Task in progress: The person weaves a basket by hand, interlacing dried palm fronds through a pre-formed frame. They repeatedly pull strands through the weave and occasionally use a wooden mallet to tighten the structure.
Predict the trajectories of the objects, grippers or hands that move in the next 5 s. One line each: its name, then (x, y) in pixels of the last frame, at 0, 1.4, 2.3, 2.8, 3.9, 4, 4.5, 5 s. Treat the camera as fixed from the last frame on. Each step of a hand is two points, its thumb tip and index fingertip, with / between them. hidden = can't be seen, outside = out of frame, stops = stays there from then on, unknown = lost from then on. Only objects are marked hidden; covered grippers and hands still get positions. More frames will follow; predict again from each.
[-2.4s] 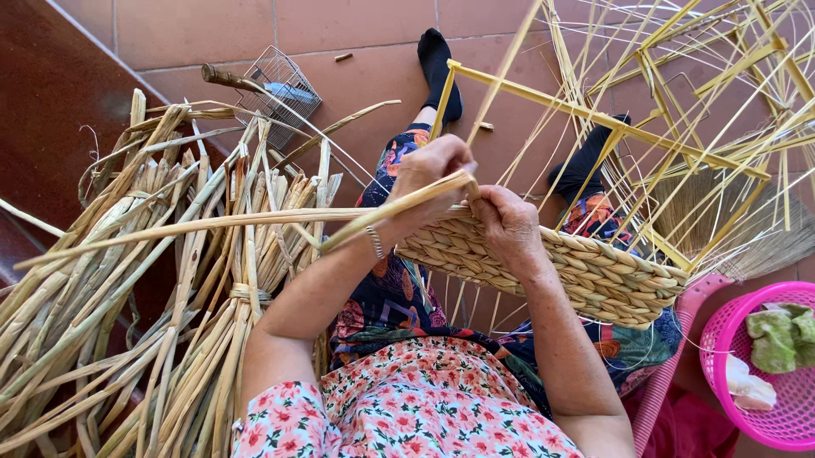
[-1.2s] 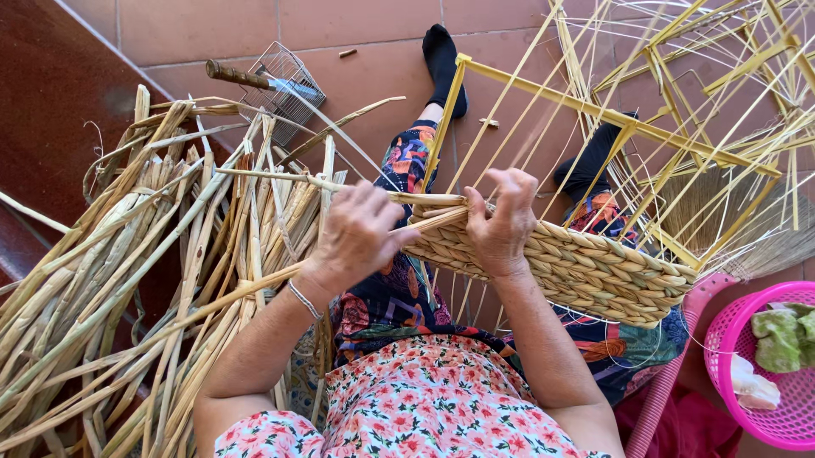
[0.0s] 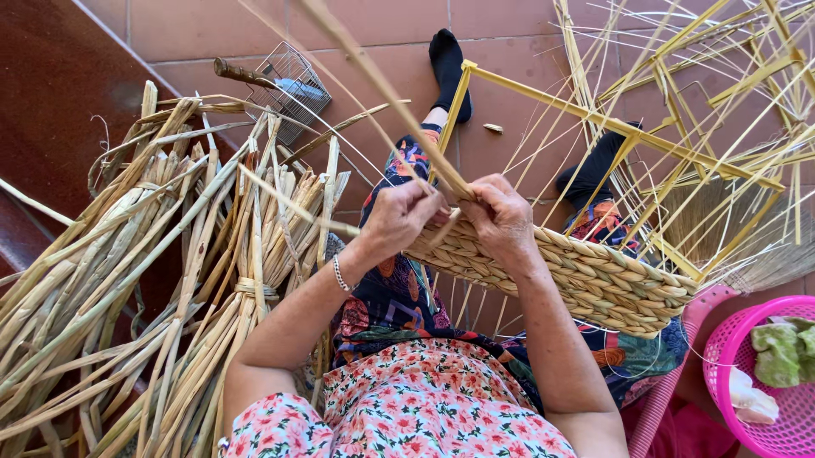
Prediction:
partly woven basket on yellow frame: (567, 248) (564, 241) (537, 237) (542, 222) (524, 224) (524, 224) (543, 237) (535, 237)
pale green dried stalk: (312, 219) (292, 119) (520, 109) (400, 168) (344, 154) (344, 153) (352, 131) (352, 131)
tan dried stalk: (388, 95) (233, 148) (387, 221) (351, 223) (307, 211) (307, 211) (307, 211) (274, 228)
thin bamboo strip: hidden hidden hidden hidden outside outside outside (369, 86)
left hand: (442, 198)/(445, 200) (420, 195)/(423, 182) (431, 159)/(438, 154) (387, 160)/(397, 168) (360, 151)/(369, 142) (378, 157)/(386, 151) (523, 224)/(541, 203) (405, 226)/(414, 214)
right hand: (462, 203)/(462, 187) (440, 190)/(447, 177) (440, 201)/(454, 179) (487, 225)/(496, 205) outside outside outside (502, 173)/(501, 160)

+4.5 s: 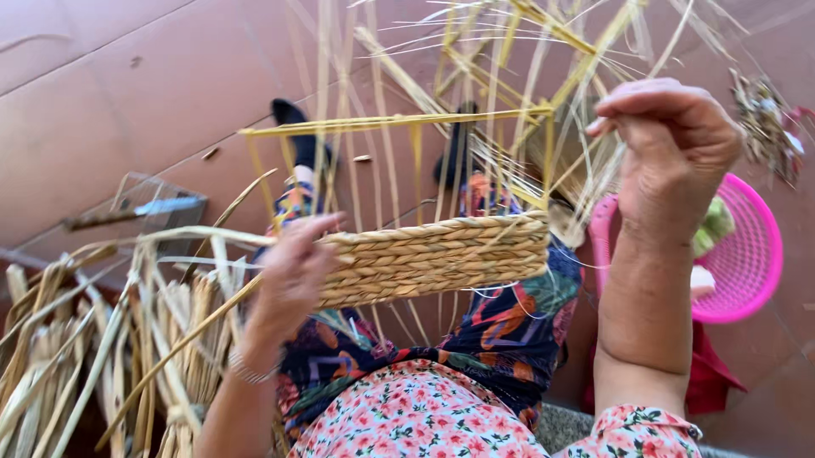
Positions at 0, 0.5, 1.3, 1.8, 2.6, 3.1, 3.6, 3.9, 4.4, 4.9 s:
partly woven basket on yellow frame: (414, 235) (406, 239) (419, 224) (415, 231) (415, 230) (416, 229) (417, 228) (426, 224) stops
pale green dried stalk: (178, 233) (178, 233) (178, 233) (178, 233) (118, 267) (101, 314) (151, 229) (223, 200) (119, 236) (64, 307)
tan dried stalk: (191, 337) (184, 346) (322, 83) (208, 283) (290, 108) (294, 103) (275, 138) (165, 246) (242, 216) (257, 220)
thin bamboo strip: (662, 57) (105, 207) (132, 292) (168, 273) hidden hidden hidden hidden hidden hidden
left hand: (326, 248)/(329, 224) (231, 297)/(234, 284) (216, 329)/(203, 315) (258, 286)/(254, 271) (250, 269)/(238, 260) (253, 261)/(250, 262) (243, 240)/(212, 229) (257, 240)/(259, 230) (270, 238)/(282, 234) (235, 231)/(249, 231)
right hand: (630, 112)/(626, 106) (249, 224)/(231, 217) (251, 247)/(250, 241) (224, 242)/(233, 234) (239, 254)/(230, 247) (243, 251)/(238, 246) (245, 244)/(239, 233) (281, 231)/(273, 224) (305, 240)/(278, 222) (290, 215)/(301, 211)

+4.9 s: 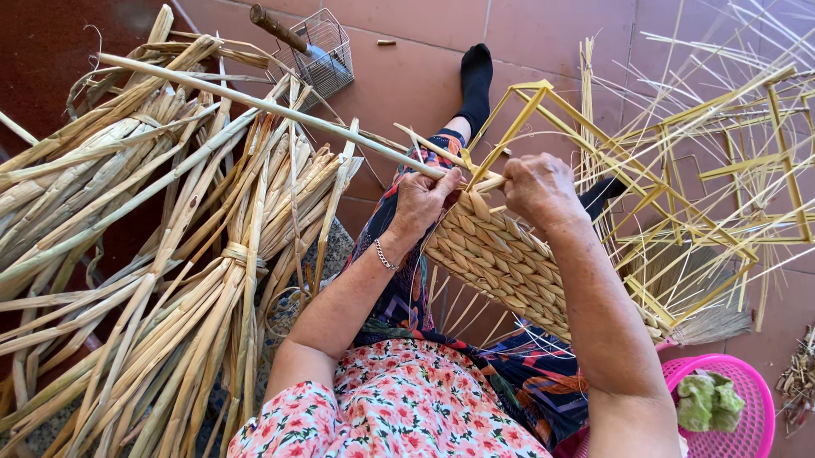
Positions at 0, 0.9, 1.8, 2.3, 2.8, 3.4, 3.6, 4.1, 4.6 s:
partly woven basket on yellow frame: (548, 254) (546, 265) (568, 257) (586, 274) (583, 273) (587, 274) (582, 275) (574, 271) (576, 269)
pale green dried stalk: (280, 111) (275, 107) (317, 89) (630, 115) (642, 264) (589, 309) (589, 316) (560, 277) (562, 282)
tan dried stalk: (439, 150) (504, 167) (535, 318) (559, 335) (544, 333) (532, 334) (544, 325) (690, 260) (657, 277)
left hand: (467, 162)/(472, 170) (479, 187)/(470, 180) (476, 196)/(480, 186) (498, 191)/(503, 170) (507, 210)/(499, 200) (503, 196)/(509, 175) (507, 205)/(509, 198) (499, 230)/(499, 214) (500, 213)/(505, 206)
right hand: (501, 178)/(507, 181) (526, 154)/(534, 155) (550, 361)/(550, 351) (530, 207)/(533, 193) (519, 209)/(534, 204) (520, 246)/(533, 240) (511, 275)/(527, 258) (575, 219)/(585, 219) (532, 217)/(548, 217)

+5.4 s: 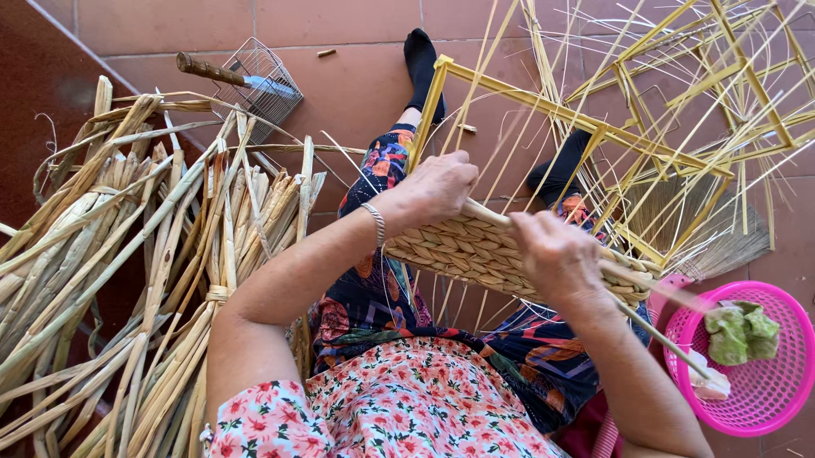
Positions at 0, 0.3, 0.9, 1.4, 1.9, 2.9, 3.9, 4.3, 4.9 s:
partly woven basket on yellow frame: (528, 232) (530, 235) (531, 233) (536, 232) (532, 230) (538, 231) (534, 228) (537, 227) (507, 230)
pale green dried stalk: (611, 267) (636, 205) (586, 230) (566, 239) (548, 303) (536, 269) (571, 207) (613, 230) hidden
tan dried stalk: (611, 299) (537, 276) (530, 312) (548, 305) (651, 249) (605, 274) (597, 276) (601, 280) (575, 261)
left hand: (465, 195)/(466, 190) (465, 221)/(462, 207) (462, 202)/(465, 192) (481, 189)/(484, 179) (494, 221)/(485, 207) (490, 189)/(495, 171) (518, 190)/(513, 191) (505, 215)/(510, 207) (485, 191)/(481, 154)
right hand: (511, 228)/(513, 212) (523, 193)/(530, 191) (486, 204)/(512, 210) (509, 264)/(524, 241) (555, 201)/(556, 193) (520, 221)/(534, 219) (586, 219)/(605, 230) (534, 213)/(553, 209) (537, 238)/(554, 242)

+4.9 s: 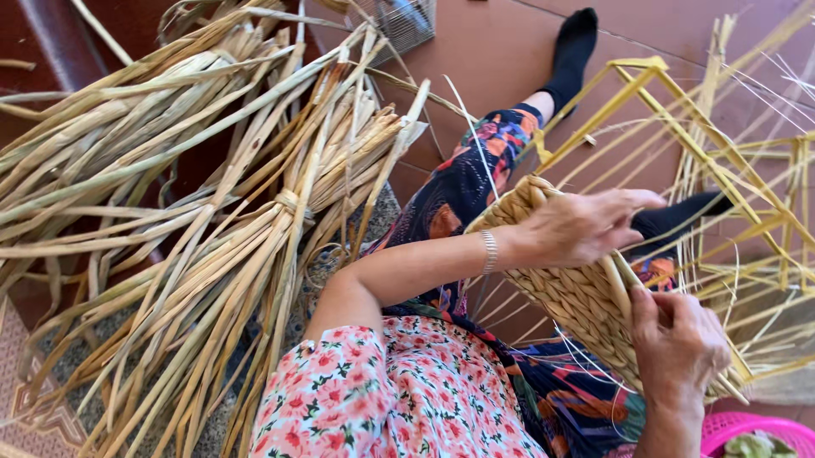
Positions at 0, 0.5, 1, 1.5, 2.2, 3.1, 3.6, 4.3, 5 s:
partly woven basket on yellow frame: (618, 274) (608, 263) (654, 292) (670, 306) (685, 304) (671, 303) (677, 295) (667, 297) (674, 301)
pale green dried stalk: hidden hidden (747, 336) (752, 330) (777, 377) hidden hidden hidden hidden
tan dried stalk: (675, 337) (657, 293) (703, 429) (698, 400) (724, 443) outside (784, 382) (760, 387) (761, 422)
brownish dried stalk: hidden (318, 173) (606, 281) outside (716, 376) (677, 343) (685, 371) (680, 390) (805, 232)
left hand: (625, 225)/(647, 185) (360, 112)/(353, 112) (509, 323)/(510, 310) (634, 259)/(649, 241) (623, 263)/(634, 262) (636, 282)/(653, 271) (655, 273)/(660, 261) (658, 269)/(690, 265) (681, 266)/(692, 248)
right hand: (639, 293)/(656, 306) (618, 287)/(628, 292) (684, 272)/(666, 242) outside (646, 271)/(666, 280) (780, 329)/(798, 320) (693, 309)/(699, 304) (650, 351)/(669, 348) (723, 287)/(723, 268)

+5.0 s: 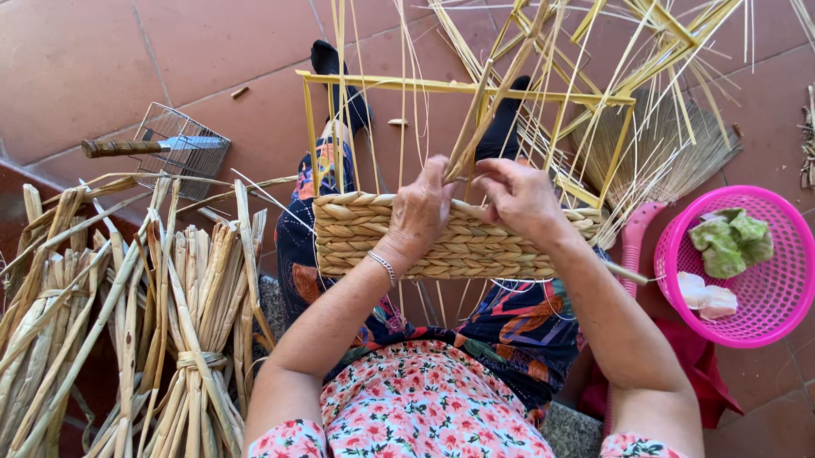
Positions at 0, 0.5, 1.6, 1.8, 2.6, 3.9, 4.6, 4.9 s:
tan dried stalk: (573, 248) (504, 237) (512, 257) (539, 258) (561, 198) (544, 225) (551, 234) (535, 242)
brownish dried stalk: (490, 102) (500, 149) (550, 164) (620, 225) (522, 237) (518, 222) (533, 185) (533, 204)
left hand: (453, 182)/(446, 166) (468, 189)/(466, 176) (468, 173)/(454, 142) (467, 175)/(452, 154) (460, 229)/(468, 207) (478, 192)/(481, 191) (486, 200)/(483, 191) (477, 199)/(473, 195)
right hand: (478, 177)/(471, 163) (490, 162)/(482, 156) (629, 207)/(616, 207) (667, 225)/(647, 223) (538, 191)/(538, 181) (513, 225)/(515, 214) (515, 194)/(521, 184) (507, 201)/(530, 204)

